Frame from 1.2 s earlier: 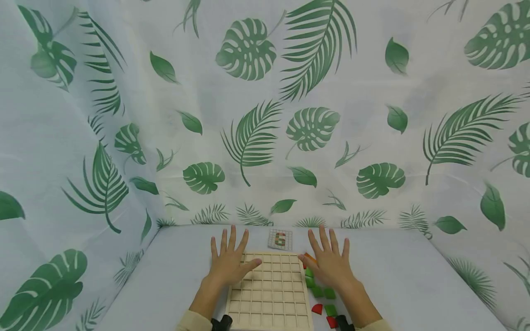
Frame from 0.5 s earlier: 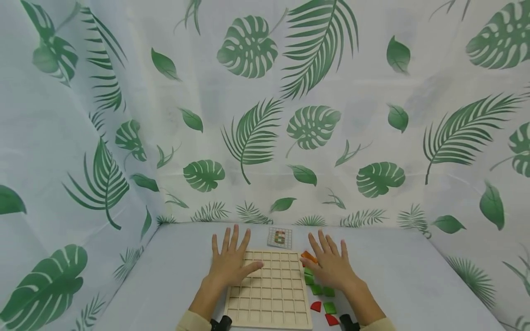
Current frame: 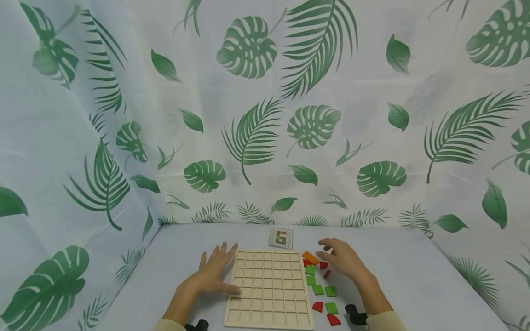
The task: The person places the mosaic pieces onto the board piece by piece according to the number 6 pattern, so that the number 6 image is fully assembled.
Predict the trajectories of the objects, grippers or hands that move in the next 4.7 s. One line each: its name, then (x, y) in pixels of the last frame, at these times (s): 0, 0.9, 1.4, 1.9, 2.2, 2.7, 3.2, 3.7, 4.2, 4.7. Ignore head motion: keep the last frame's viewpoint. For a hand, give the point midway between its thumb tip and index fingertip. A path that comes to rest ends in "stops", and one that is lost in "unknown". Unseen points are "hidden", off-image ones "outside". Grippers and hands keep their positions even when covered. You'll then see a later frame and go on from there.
red quarter-circle tile: (328, 273) (325, 269) (316, 258) (301, 247) (293, 250) (276, 255) (267, 254) (262, 257) (259, 260) (259, 262)
right hand: (325, 249) (328, 267) (319, 254) (305, 249) (297, 251) (284, 255) (275, 254) (270, 257) (266, 261) (269, 262)

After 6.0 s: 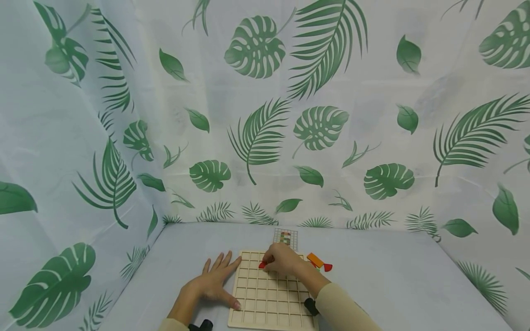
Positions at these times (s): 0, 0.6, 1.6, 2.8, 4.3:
orange square tile: (312, 257) (312, 257) (312, 257) (312, 255) (304, 245)
right hand: (272, 267) (274, 261) (310, 242) (317, 254) (313, 243)

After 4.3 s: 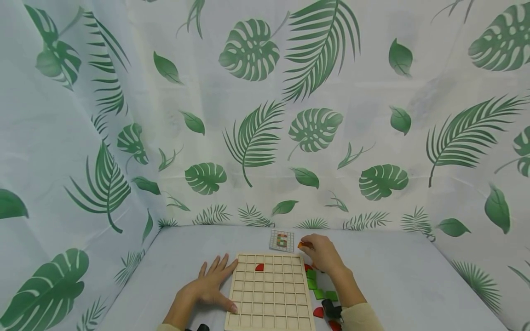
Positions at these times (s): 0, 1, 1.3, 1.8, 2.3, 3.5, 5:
orange square tile: (301, 246) (281, 248) (275, 253) (270, 257) (269, 261) (268, 265) (269, 267)
right hand: (309, 245) (287, 252) (282, 253) (278, 258) (277, 262) (275, 269) (288, 252)

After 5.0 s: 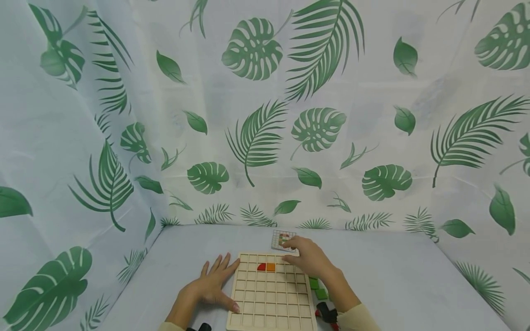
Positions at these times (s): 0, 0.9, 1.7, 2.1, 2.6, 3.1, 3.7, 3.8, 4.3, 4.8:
red quarter-circle tile: hidden (310, 268) (310, 268) (310, 267) (309, 268) (310, 268) (311, 264) (311, 264) (307, 257) (300, 254)
right hand: (290, 252) (312, 250) (316, 261) (317, 264) (315, 267) (316, 268) (316, 268) (316, 268) (312, 255) (306, 252)

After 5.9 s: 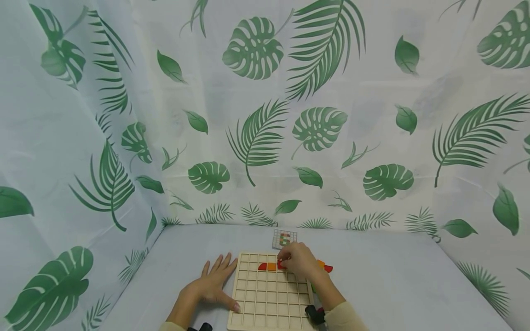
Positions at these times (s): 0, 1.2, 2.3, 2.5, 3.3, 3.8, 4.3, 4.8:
green square tile: hidden hidden (314, 278) (314, 278) (312, 272) (306, 261) (296, 257) (284, 257)
right hand: (288, 261) (291, 264) (323, 278) (324, 279) (320, 270) (313, 260) (302, 259) (290, 259)

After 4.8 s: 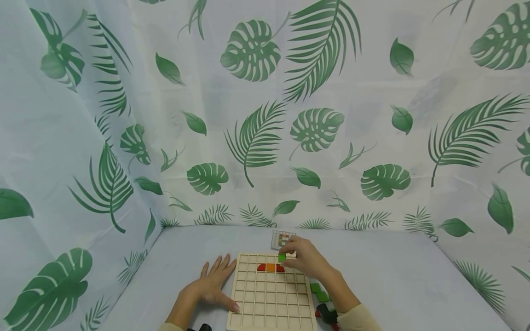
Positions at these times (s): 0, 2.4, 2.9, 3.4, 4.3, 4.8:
green square tile: (282, 257) (261, 275) stops
right hand: (288, 259) (268, 277) (275, 265) (296, 254) (313, 249) (323, 261)

